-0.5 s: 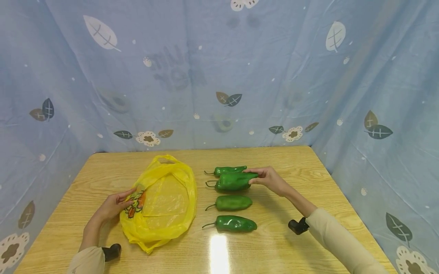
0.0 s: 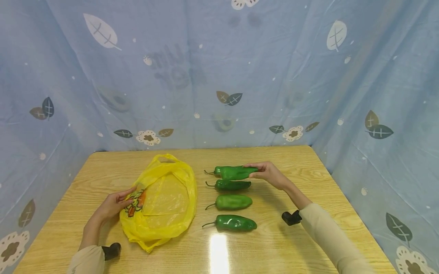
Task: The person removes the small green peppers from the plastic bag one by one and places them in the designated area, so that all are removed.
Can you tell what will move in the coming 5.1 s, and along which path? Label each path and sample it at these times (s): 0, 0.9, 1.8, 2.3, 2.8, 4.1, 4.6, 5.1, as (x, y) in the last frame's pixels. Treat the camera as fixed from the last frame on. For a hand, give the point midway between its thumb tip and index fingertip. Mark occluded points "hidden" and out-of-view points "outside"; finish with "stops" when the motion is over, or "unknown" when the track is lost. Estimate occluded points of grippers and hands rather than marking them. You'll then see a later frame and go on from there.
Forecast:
small green pepper: (238, 174) (236, 165) (230, 156) (230, 154) (230, 154) (231, 158) stops
right hand: (248, 171) (247, 163) (240, 155) (239, 153) (239, 153) (239, 157) stops

